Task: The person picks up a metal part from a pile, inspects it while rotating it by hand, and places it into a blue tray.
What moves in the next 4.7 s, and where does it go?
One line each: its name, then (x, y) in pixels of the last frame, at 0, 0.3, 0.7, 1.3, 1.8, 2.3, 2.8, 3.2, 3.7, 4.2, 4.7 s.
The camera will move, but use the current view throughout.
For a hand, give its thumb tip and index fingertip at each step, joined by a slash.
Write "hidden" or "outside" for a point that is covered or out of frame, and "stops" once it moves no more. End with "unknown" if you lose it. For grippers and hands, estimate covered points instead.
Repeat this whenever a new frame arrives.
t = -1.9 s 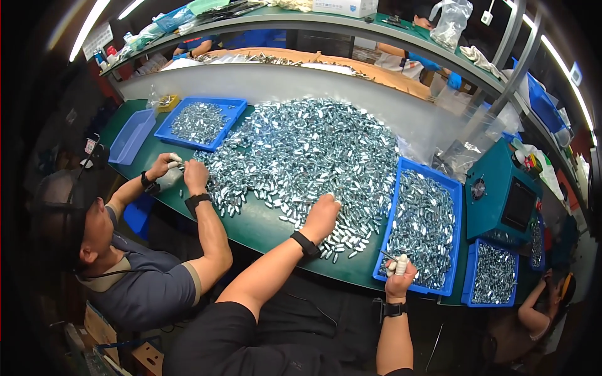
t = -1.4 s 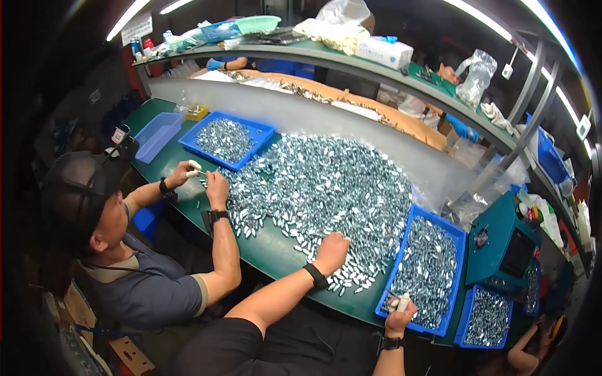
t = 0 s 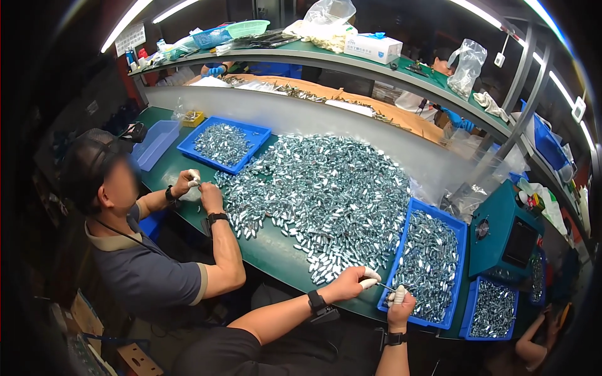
small shiny metal part: (373, 280) (376, 284) (382, 291) (383, 290) hidden hidden hidden hidden hidden hidden hidden
small shiny metal part: hidden hidden hidden hidden hidden hidden hidden hidden (364, 260) (383, 280) (383, 280)
left hand: (375, 281)/(379, 280) (379, 284)/(381, 282) (386, 289)/(384, 292) (382, 290)/(382, 288) (379, 275)/(381, 270) (368, 275)/(372, 270) (366, 271)/(367, 264) (362, 271)/(365, 267) (367, 263)/(366, 264) (388, 282)/(386, 277) (385, 281)/(386, 279)
right hand: (401, 287)/(392, 299) (396, 287)/(388, 300) (392, 290)/(385, 302) (393, 289)/(385, 301) (413, 292)/(399, 300) (410, 291)/(396, 299) (407, 290)/(395, 298) (409, 291)/(397, 300) (409, 289)/(398, 299) stops

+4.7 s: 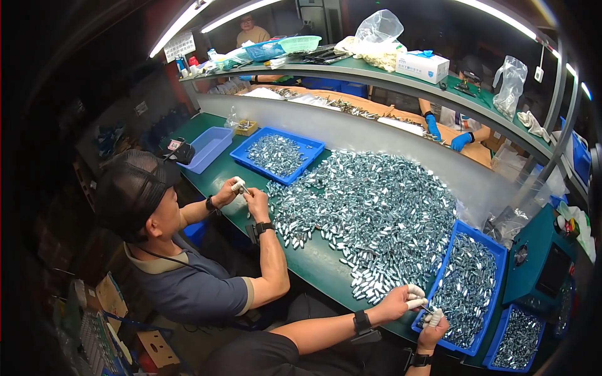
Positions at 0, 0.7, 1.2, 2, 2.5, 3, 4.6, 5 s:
small shiny metal part: (420, 300) (420, 303) (430, 312) (424, 299) (434, 310) (439, 310) hidden hidden
left hand: (422, 302)/(423, 299) (420, 304)/(421, 303) (432, 315)/(423, 315) (425, 301)/(425, 298) (429, 314)/(434, 309) (435, 313)/(442, 306) (438, 319)/(446, 314) (438, 326)/(452, 312)
right hand: (439, 310)/(428, 320) (439, 309)/(428, 320) (438, 312)/(426, 323) (451, 317)/(440, 324) (448, 314)/(439, 319) (451, 313)/(441, 319) (509, 323)/(498, 328) (469, 327)/(462, 326)

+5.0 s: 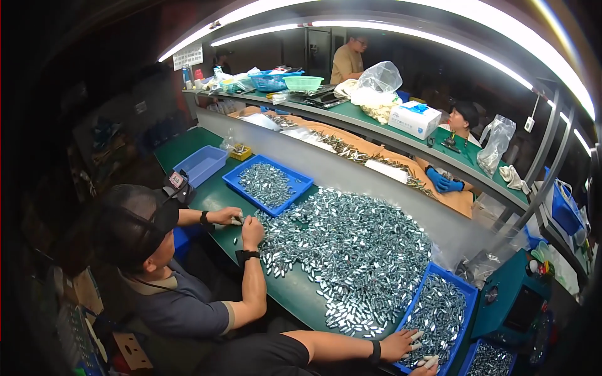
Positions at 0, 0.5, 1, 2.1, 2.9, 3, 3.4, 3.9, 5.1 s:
small shiny metal part: hidden hidden hidden hidden hidden hidden (362, 302) (382, 316) (377, 324)
left hand: (406, 356)/(421, 344) (420, 350)/(436, 340) (403, 360)/(417, 348) (387, 334)/(396, 326) (357, 310)/(363, 303) (354, 310)/(359, 303) (361, 305)/(364, 303) (379, 318)/(383, 315) (377, 325)/(380, 322)

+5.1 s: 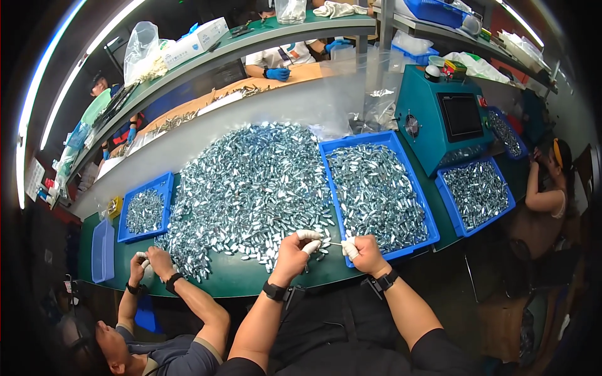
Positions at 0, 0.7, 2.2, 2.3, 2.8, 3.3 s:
thin metal hand tool: (337, 244) (337, 246) (359, 236) (362, 240) (350, 235) (338, 247)
small shiny metal part: (317, 241) (326, 243) (327, 227) hidden hidden hidden
left hand: (318, 243)/(319, 237) (328, 244)/(328, 244) (328, 229)/(328, 227) (337, 230)/(338, 227) (322, 257)/(321, 249) (320, 246)/(321, 241)
right hand: (343, 244)/(346, 252) (343, 245)/(346, 253) (371, 235)/(365, 249) (375, 235)/(369, 250) (361, 234)/(359, 248) (347, 246)/(350, 254)

